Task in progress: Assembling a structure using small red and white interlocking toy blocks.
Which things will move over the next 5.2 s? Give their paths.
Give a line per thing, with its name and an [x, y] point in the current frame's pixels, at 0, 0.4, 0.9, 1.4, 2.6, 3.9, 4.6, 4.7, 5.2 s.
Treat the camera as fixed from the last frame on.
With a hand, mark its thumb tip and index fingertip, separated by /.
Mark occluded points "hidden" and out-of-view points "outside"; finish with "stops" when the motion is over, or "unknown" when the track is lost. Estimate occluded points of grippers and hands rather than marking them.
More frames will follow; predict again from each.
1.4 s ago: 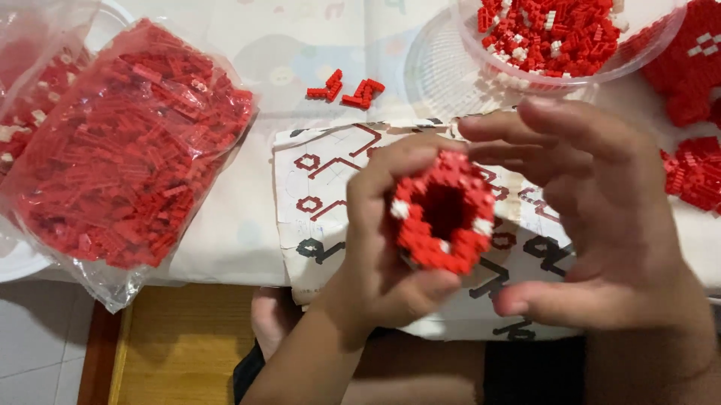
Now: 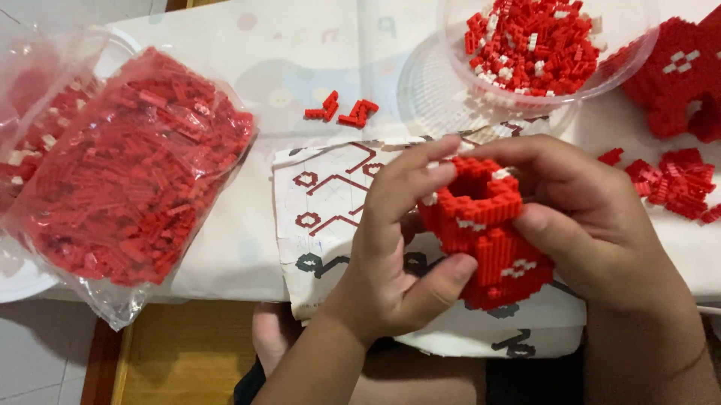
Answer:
hollow red and white block structure: [487, 234] [487, 239] [496, 249] [513, 263] [473, 231] [385, 174] [384, 204] stops
left hand: [460, 254]/[446, 171] [455, 242]/[445, 177] [470, 243]/[472, 184] [478, 283]/[470, 181] [466, 229]/[453, 171] [360, 191]/[345, 115] [322, 197]/[367, 142] [306, 183]/[361, 139] [312, 183]/[366, 142]
right hand: [518, 211]/[477, 152] [510, 200]/[468, 161] [499, 218]/[509, 188] [563, 211]/[547, 185] [494, 241]/[478, 165] [527, 239]/[521, 222] [514, 210]/[515, 224] stops

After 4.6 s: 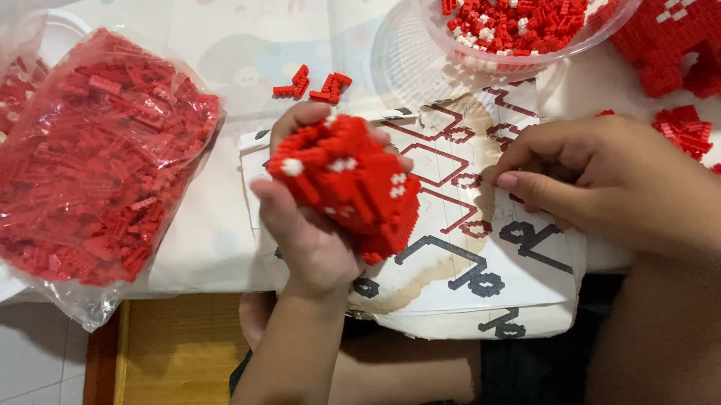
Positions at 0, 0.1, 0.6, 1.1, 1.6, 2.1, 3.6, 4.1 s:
hollow red and white block structure: [349, 186] [344, 183] [348, 186] [294, 174] [293, 174] [295, 174] [373, 193] [429, 228]
left hand: [273, 182]/[329, 118] [257, 168]/[323, 115] [264, 167]/[329, 117] [206, 159]/[276, 120] [207, 159]/[276, 119] [206, 159]/[277, 118] [315, 164]/[361, 95] [373, 209]/[421, 139]

